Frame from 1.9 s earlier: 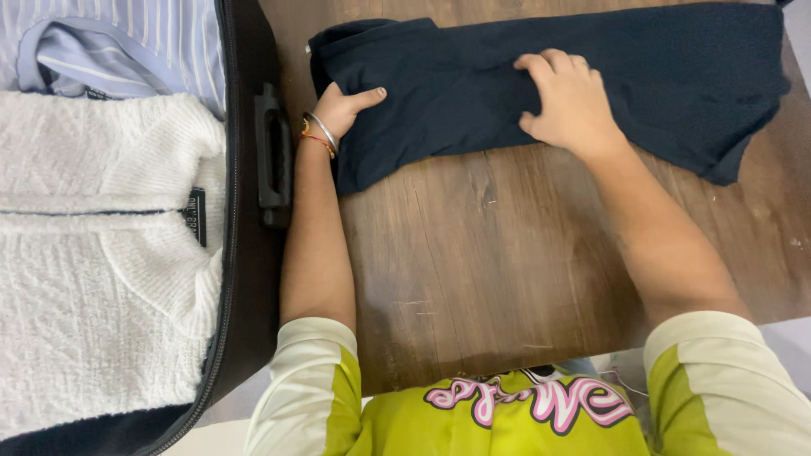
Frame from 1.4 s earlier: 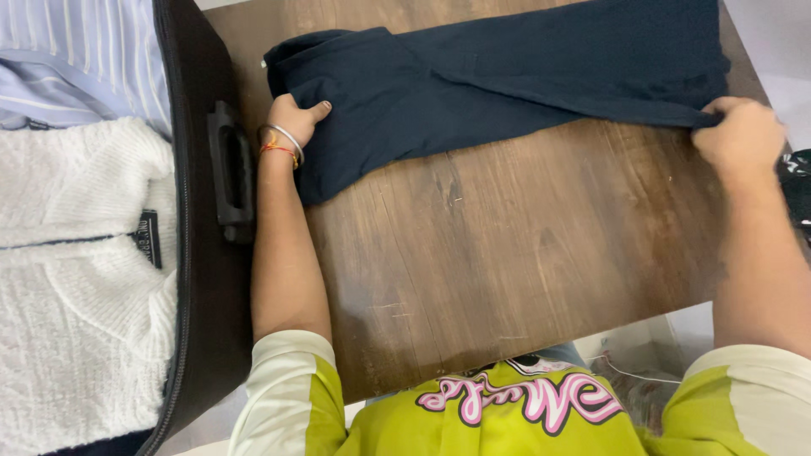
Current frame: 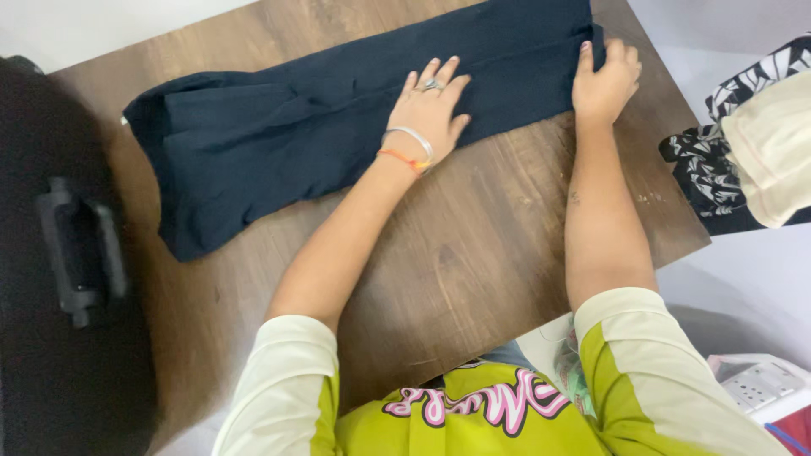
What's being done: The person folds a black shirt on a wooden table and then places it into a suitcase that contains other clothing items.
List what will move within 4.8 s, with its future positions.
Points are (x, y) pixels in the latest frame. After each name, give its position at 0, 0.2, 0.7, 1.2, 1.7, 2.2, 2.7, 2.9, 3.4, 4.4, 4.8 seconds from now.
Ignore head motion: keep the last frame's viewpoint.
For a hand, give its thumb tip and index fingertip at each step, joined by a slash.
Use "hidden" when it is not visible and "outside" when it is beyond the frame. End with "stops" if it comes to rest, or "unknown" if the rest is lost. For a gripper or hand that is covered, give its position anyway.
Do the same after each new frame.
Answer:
black T-shirt: (367, 108) (365, 106) (369, 113) (369, 112) (370, 113) (373, 112) (372, 111) (369, 110) (383, 102) (394, 91) (392, 97)
left hand: (462, 118)/(459, 77) (519, 104)/(505, 55) (513, 111)/(497, 64) unknown
right hand: (584, 41)/(605, 39) (583, 37)/(609, 23) (645, 8)/(634, 48) (621, 38)/(635, 34) (628, 50)/(626, 33) (681, 36)/(679, 32) (537, 48)/(558, 18) (572, 40)/(613, 51) (574, 46)/(612, 42) (285, 99)/(286, 92) (244, 115)/(216, 86)

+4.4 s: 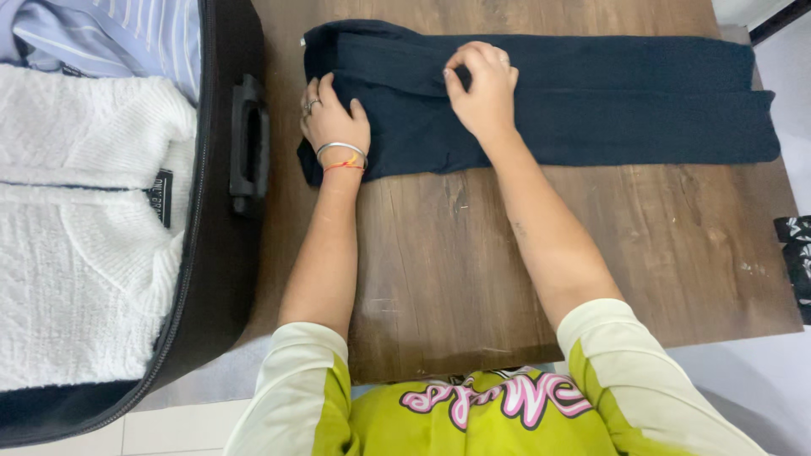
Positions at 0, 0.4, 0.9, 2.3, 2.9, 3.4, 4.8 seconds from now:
black T-shirt: (539, 101) (532, 106) (528, 104) (537, 143) (533, 134) (528, 136) (526, 146)
left hand: (357, 100)/(332, 71) (363, 104)/(331, 62) (324, 67)/(333, 52) (336, 79)/(326, 44) (310, 30)/(326, 32) (298, 33)/(306, 40) (437, 93)/(418, 51)
right hand: (447, 78)/(451, 72) (397, 82)/(386, 49) (474, 110)/(464, 106) (467, 108)/(504, 96) (397, 152)/(410, 145) (443, 112)/(444, 94) (437, 104)/(453, 72)

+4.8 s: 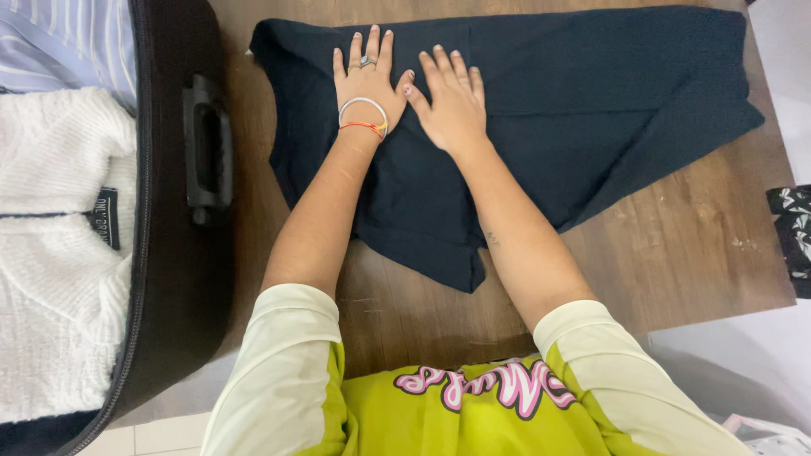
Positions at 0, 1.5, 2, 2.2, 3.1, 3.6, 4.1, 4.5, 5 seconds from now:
black T-shirt: (507, 127) (499, 129) (478, 118) (477, 120) (492, 167) (468, 179) (468, 160) (470, 153) (462, 153)
left hand: (409, 76)/(386, 31) outside (376, 117)/(342, 77) (375, 121)/(343, 82) (485, 78)/(462, 52) (461, 68)/(447, 48) (460, 47)/(444, 16) (460, 44)/(447, 10) (431, 19)/outside
right hand: (409, 88)/(425, 51) (621, 21)/outside (573, 123)/(599, 88) (576, 128)/(607, 95) (645, 69)/(667, 69) (640, 74)/(664, 54) (714, 23)/(736, 9) (653, 36)/(668, 4) (661, 31)/(660, 3)

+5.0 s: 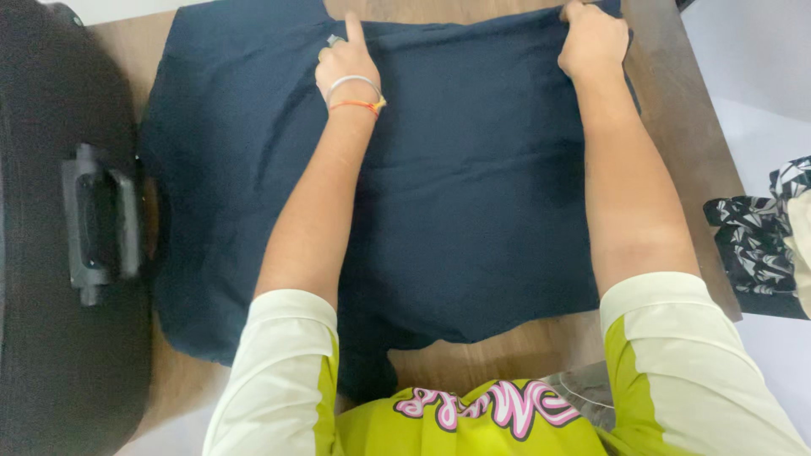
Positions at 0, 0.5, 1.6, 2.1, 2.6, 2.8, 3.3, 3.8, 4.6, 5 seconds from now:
black T-shirt: (405, 177) (397, 178) (441, 192) (468, 169) (466, 174) (458, 174) (447, 181) (441, 185) (435, 193) (455, 183)
left hand: (353, 55)/(346, 14) (328, 41)/(323, 17) (372, 164)/(367, 143) (247, 118)/(212, 87) (235, 118)/(218, 91) (231, 113)/(219, 98) (216, 110)/(214, 96) (210, 107)/(212, 103) (176, 112)/(186, 102) (205, 105)/(204, 110)
right hand: (573, 45)/(568, 19) (572, 34)/(576, 7) (508, 120)/(541, 80) (445, 75)/(457, 69) (374, 106)/(394, 90) (371, 110)/(382, 95) (325, 218)/(315, 183) (290, 198)/(294, 188) (302, 180)/(307, 168) (384, 120)/(398, 107)

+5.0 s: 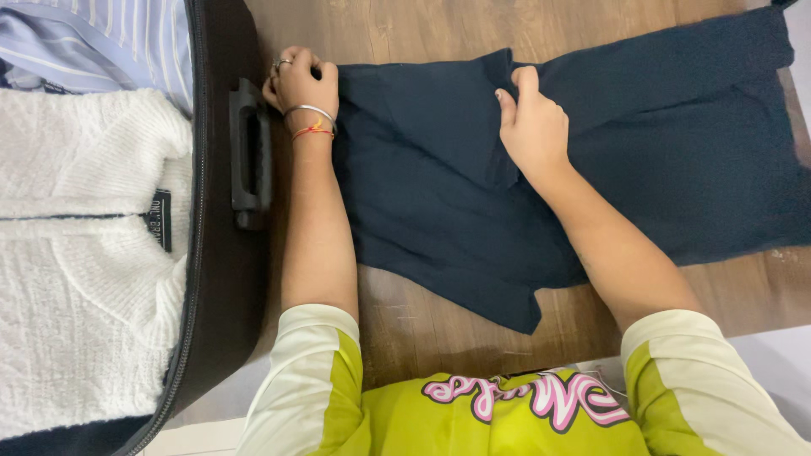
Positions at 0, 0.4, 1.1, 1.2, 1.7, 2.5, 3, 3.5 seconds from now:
black T-shirt: (564, 165) (560, 174) (550, 164) (550, 164) (565, 162) (571, 147) (561, 142) (559, 130)
left hand: (324, 64)/(321, 69) (463, 106)/(457, 71) (464, 111)/(449, 66) (463, 111)/(448, 66) (439, 100)/(442, 81) (448, 179)/(473, 116) (395, 100)/(391, 110) (342, 131)/(351, 134)
right hand: (500, 94)/(517, 82) (605, 80)/(636, 44) (672, 56)/(717, 30) (684, 59)/(734, 28) (462, 283)/(456, 238) (487, 132)/(480, 123) (497, 166)/(479, 149) (540, 196)/(535, 175)

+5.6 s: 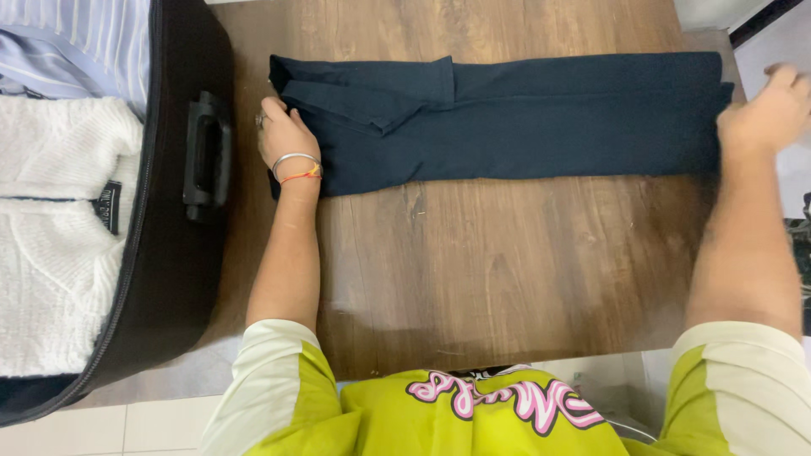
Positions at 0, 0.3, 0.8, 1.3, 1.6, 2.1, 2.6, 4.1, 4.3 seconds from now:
black T-shirt: (501, 120) (503, 124) (500, 123) (507, 127) (500, 125) (498, 124) (497, 120) (457, 128) (453, 130)
left hand: (297, 109)/(283, 106) (415, 134)/(410, 115) (309, 127)/(281, 89) (301, 127)/(278, 114) (298, 109)/(285, 102) (357, 136)/(330, 117) (359, 156)/(359, 150) (462, 117)/(449, 80) (463, 117)/(450, 80)
right hand: (735, 95)/(760, 68) (448, 147)/(446, 117) (379, 140)/(389, 105) (401, 101)/(390, 94) (424, 125)/(418, 124) (415, 124)/(412, 111) (415, 123)/(420, 91) (671, 114)/(705, 132) (677, 119)/(707, 126)

